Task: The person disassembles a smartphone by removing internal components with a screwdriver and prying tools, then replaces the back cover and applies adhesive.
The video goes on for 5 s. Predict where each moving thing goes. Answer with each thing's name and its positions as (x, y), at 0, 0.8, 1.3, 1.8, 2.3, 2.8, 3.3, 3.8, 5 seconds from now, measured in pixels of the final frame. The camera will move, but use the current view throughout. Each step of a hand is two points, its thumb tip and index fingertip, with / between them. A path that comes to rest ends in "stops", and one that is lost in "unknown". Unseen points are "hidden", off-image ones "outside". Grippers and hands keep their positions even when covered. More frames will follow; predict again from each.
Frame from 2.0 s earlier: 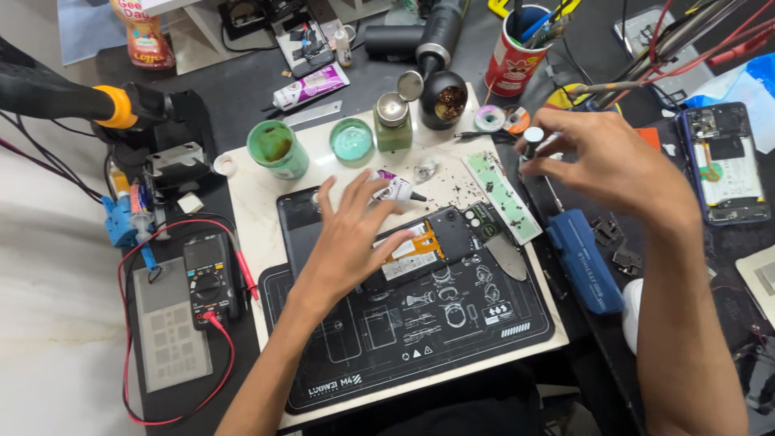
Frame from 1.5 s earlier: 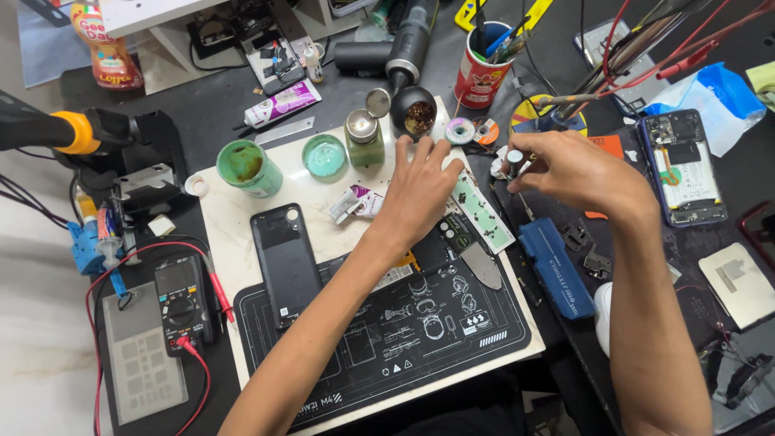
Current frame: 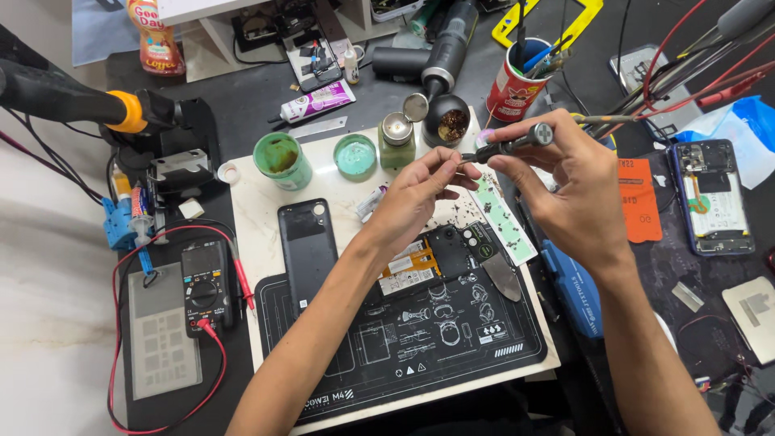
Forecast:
black precision screwdriver with silver cap: (509, 145) (520, 145) (523, 148) (541, 138) (586, 118) (597, 113) (536, 143) (368, 284) (385, 299)
left hand: (450, 159)/(465, 167) (460, 158)/(475, 168) (466, 160)/(476, 170) (469, 153)/(485, 146) (449, 209)/(478, 192) (442, 206)/(474, 185) (412, 242)/(427, 214) (371, 332)/(351, 260) (368, 327)/(342, 264)
right hand: (495, 161)/(504, 133) (508, 158)/(518, 134) (511, 164)/(513, 136) (520, 148)/(540, 128) (556, 130)/(579, 109) (566, 127)/(588, 104) (514, 162)/(526, 132) (373, 303)/(374, 265) (386, 319)/(391, 294)

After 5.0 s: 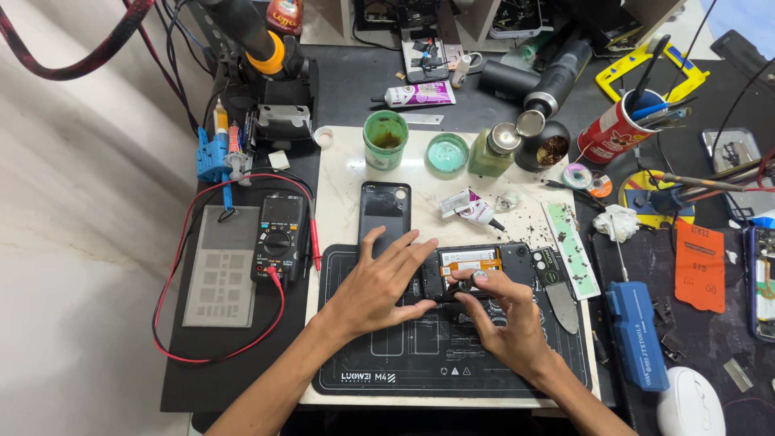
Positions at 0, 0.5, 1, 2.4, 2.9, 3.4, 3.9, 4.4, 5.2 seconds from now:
black precision screwdriver with silver cap: (467, 283) (459, 290) (463, 288) (457, 283) (458, 284) (456, 295) (454, 282) (701, 192) (715, 196)
left hand: (432, 309)/(430, 241) (432, 307)/(431, 242) (433, 309)/(431, 245) (436, 310)/(436, 250) (434, 306)/(436, 249) (430, 306)/(435, 250) (436, 306)/(441, 247) (530, 258)/(538, 239) (569, 218)/(571, 211)
right hand: (458, 304)/(481, 278) (458, 303)/(472, 286) (460, 298)/(475, 283) (454, 310)/(469, 283) (454, 305)/(476, 278) (450, 313)/(465, 291) (452, 301)/(460, 269) (676, 209)/(692, 188) (691, 214)/(713, 187)

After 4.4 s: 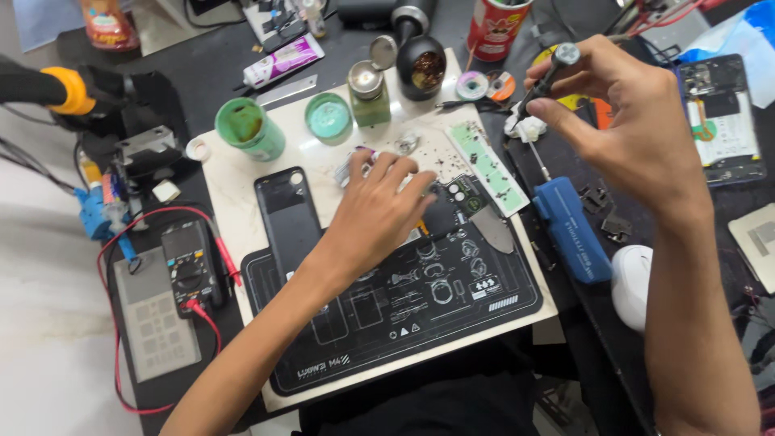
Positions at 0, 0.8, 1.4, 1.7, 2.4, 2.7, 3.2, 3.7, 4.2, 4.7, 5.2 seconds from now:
black precision screwdriver with silver cap: (546, 78) (563, 76) (496, 116) (500, 125) (510, 128) (527, 120) (516, 123) (520, 127) (451, 156) (444, 191) (432, 200)
left hand: (427, 202)/(427, 180) (467, 138)/(468, 130) (433, 126)/(438, 141) (430, 135)/(435, 147) (440, 135)/(447, 150) (440, 136)/(449, 153) (438, 133)/(447, 150) (441, 140)/(450, 154) (422, 141)/(418, 138) (424, 208)/(400, 196) (423, 201)/(406, 193)
right hand: (530, 106)/(537, 77) (547, 105)/(559, 67) (485, 138)/(495, 109) (483, 145)/(502, 121) (486, 140)/(517, 123) (509, 131)/(540, 115) (498, 133)/(525, 118) (491, 130)/(521, 120) (448, 172)/(473, 130) (441, 209)/(457, 181) (427, 215)/(443, 191)

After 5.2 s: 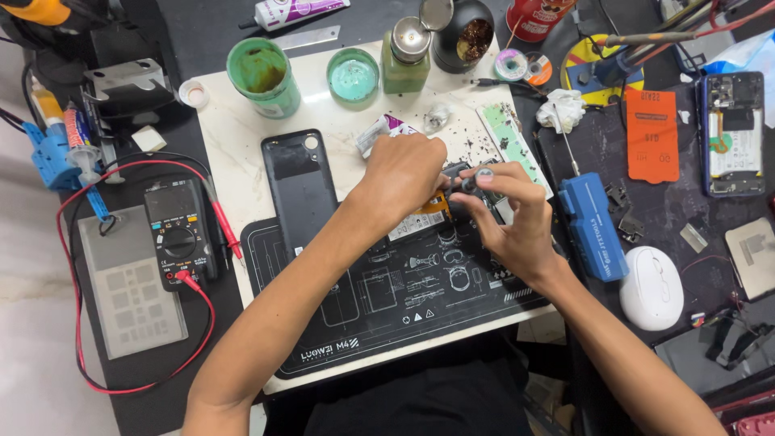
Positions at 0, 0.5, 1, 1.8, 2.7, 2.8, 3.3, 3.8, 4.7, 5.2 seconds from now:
black precision screwdriver with silver cap: (470, 183) (466, 180) (512, 154) (555, 147) (562, 151) (563, 152) (543, 155) (482, 175) (469, 180) (462, 188)
left hand: (443, 181)/(425, 170) (445, 186)/(425, 169) (454, 185)/(476, 166) (492, 165)/(497, 158) (486, 167)/(492, 161) (488, 166)/(494, 160) (486, 165)/(492, 165) (448, 173)/(430, 163) (450, 187)/(422, 171) (449, 185)/(423, 176)
right hand: (457, 198)/(489, 175) (458, 197)/(484, 175) (519, 160)/(553, 146) (568, 146)/(619, 138) (570, 156)/(623, 153) (571, 154)/(624, 151) (549, 157)/(599, 158) (486, 184)/(502, 167) (470, 196)/(489, 180) (455, 204)/(487, 176)

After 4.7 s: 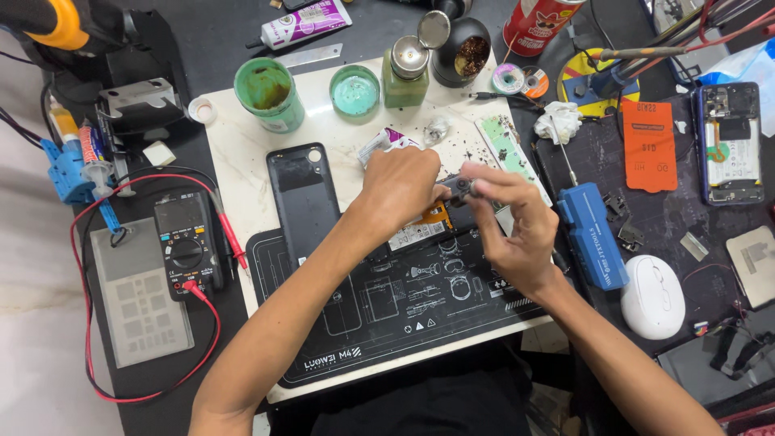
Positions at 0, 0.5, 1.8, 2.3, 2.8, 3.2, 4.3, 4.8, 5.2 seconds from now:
black precision screwdriver with silver cap: (465, 190) (458, 198) (456, 201) (456, 200) (466, 208) (462, 195) (540, 130) (553, 127) (556, 125)
left hand: (448, 197)/(420, 181) (447, 194)/(421, 186) (448, 196)/(419, 190) (445, 197)/(418, 191) (448, 200)/(415, 192) (446, 198)/(418, 187) (446, 198)/(418, 187) (469, 173)/(445, 166) (480, 157)/(474, 135)
right hand: (466, 206)/(484, 190) (452, 213)/(482, 186) (454, 216)/(488, 190) (448, 221)/(472, 194) (458, 220)/(489, 197) (459, 214)/(485, 189) (521, 152)/(540, 119) (532, 135)/(545, 116) (541, 138)/(556, 114)

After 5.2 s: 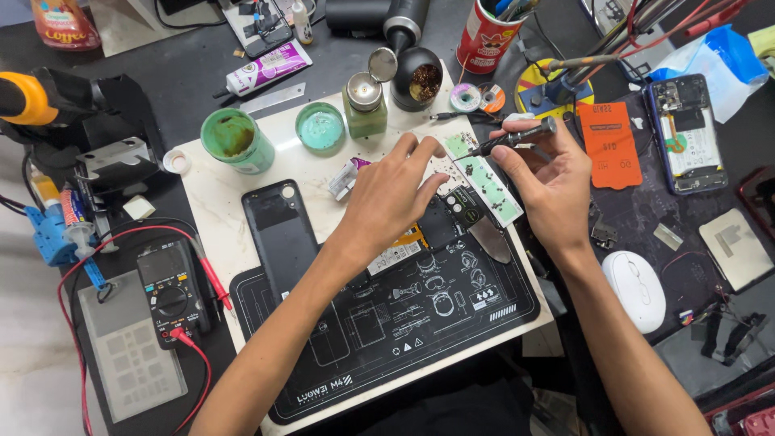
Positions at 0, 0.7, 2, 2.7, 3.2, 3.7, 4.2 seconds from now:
black precision screwdriver with silver cap: (509, 139) (506, 156) (465, 195) (464, 189) (463, 195) (463, 196) (457, 196)
left hand: (445, 176)/(437, 156) (445, 179)/(441, 172) (437, 211)/(430, 185) stops
right hand: (497, 153)/(507, 130) (482, 171)/(499, 148) (458, 209)/(489, 177) (459, 200)/(482, 187) (448, 208)/(485, 176) (450, 211)/(482, 175) (446, 212)/(477, 183)

